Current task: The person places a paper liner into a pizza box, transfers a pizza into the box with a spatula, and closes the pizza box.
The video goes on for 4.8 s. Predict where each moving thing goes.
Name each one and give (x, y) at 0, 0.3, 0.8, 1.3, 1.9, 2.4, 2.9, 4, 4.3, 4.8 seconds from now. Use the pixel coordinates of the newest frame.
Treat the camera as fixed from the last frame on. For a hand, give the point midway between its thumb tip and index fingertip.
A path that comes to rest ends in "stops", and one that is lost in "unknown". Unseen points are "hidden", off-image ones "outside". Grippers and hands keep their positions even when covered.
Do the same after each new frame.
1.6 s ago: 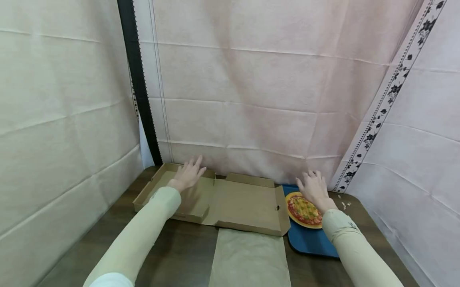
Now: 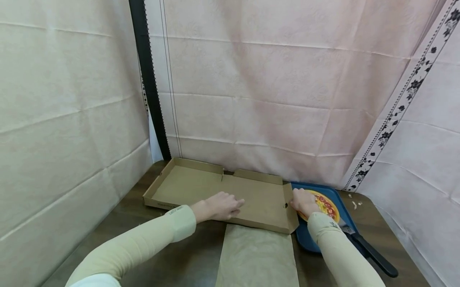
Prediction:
brown paper liner: (257, 257) (257, 257) (257, 257) (257, 259) (253, 259) (250, 258) (249, 256) (251, 242) (250, 231) (247, 219)
left hand: (236, 209) (238, 221) (233, 229) (235, 231) (237, 229) (240, 224) (237, 218) (231, 205) (225, 199) (218, 192)

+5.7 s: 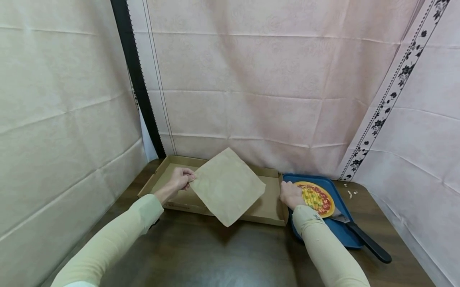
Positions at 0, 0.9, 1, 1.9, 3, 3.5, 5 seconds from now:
brown paper liner: (228, 186) (211, 175) (209, 175) (195, 172) (186, 170) (186, 175) (187, 185)
left hand: (194, 177) (179, 174) (177, 174) (165, 174) (154, 175) (155, 177) (153, 183)

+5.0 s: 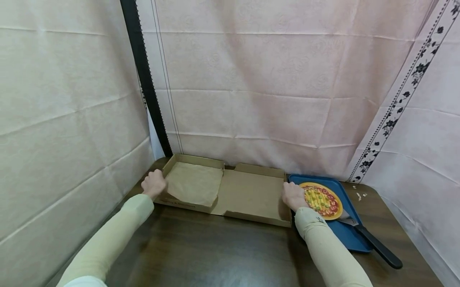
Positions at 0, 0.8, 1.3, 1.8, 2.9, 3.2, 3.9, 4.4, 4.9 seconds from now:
black-handled metal spatula: (362, 231) (362, 231) (362, 231) (362, 231) (362, 231) (362, 231) (367, 234) (370, 223) (378, 215)
left hand: (160, 181) (191, 195) (190, 193) (199, 186) (276, 193) (309, 211) (312, 225) (304, 231) (304, 232)
right hand: (284, 192) (284, 192) (284, 192) (286, 192) (320, 187) (340, 200) (366, 236) (376, 225) (383, 220)

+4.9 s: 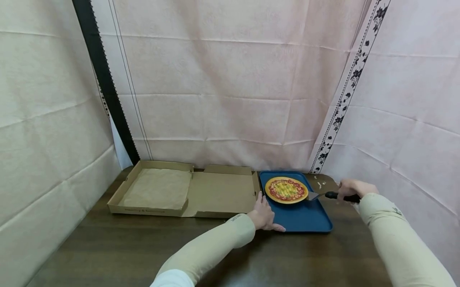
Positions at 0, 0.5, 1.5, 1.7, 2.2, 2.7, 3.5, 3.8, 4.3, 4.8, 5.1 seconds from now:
black-handled metal spatula: (330, 195) (340, 197) (336, 213) (334, 213) (327, 212) (324, 211) (318, 208) (317, 207) (315, 206) (311, 204) (310, 202)
right hand: (338, 202) (351, 203) (346, 220) (342, 221) (333, 220) (329, 220) (323, 218) (321, 218) (318, 216) (312, 213) (311, 212)

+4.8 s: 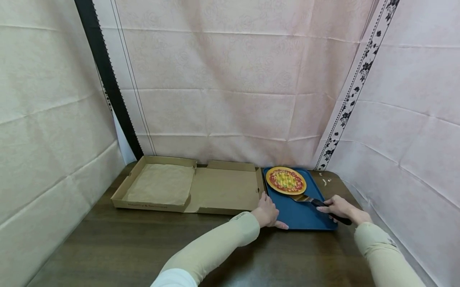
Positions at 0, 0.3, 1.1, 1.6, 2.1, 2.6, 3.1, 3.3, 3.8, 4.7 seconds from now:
black-handled metal spatula: (316, 203) (314, 200) (311, 200) (310, 200) (309, 199) (309, 198) (309, 198) (309, 198) (309, 199) (306, 195)
right hand: (317, 211) (315, 209) (311, 207) (310, 206) (309, 204) (308, 204) (310, 202) (310, 201) (312, 202) (309, 198)

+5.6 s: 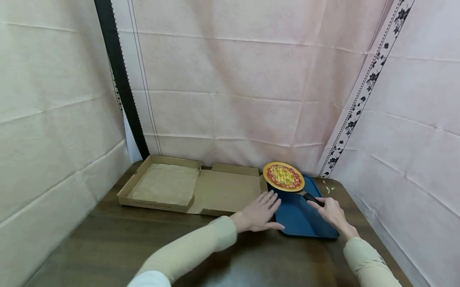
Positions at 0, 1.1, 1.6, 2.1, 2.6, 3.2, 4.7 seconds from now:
small pizza: (284, 176) (282, 176) (282, 177) (279, 176) (274, 173) (264, 170) (244, 166)
black-handled metal spatula: (307, 196) (306, 195) (306, 196) (303, 194) (298, 191) (289, 187) (269, 182)
left hand: (279, 212) (143, 183) (143, 188) (147, 190) (150, 192) unknown
right hand: (310, 199) (308, 198) (308, 199) (305, 197) (300, 194) (289, 191) (270, 185)

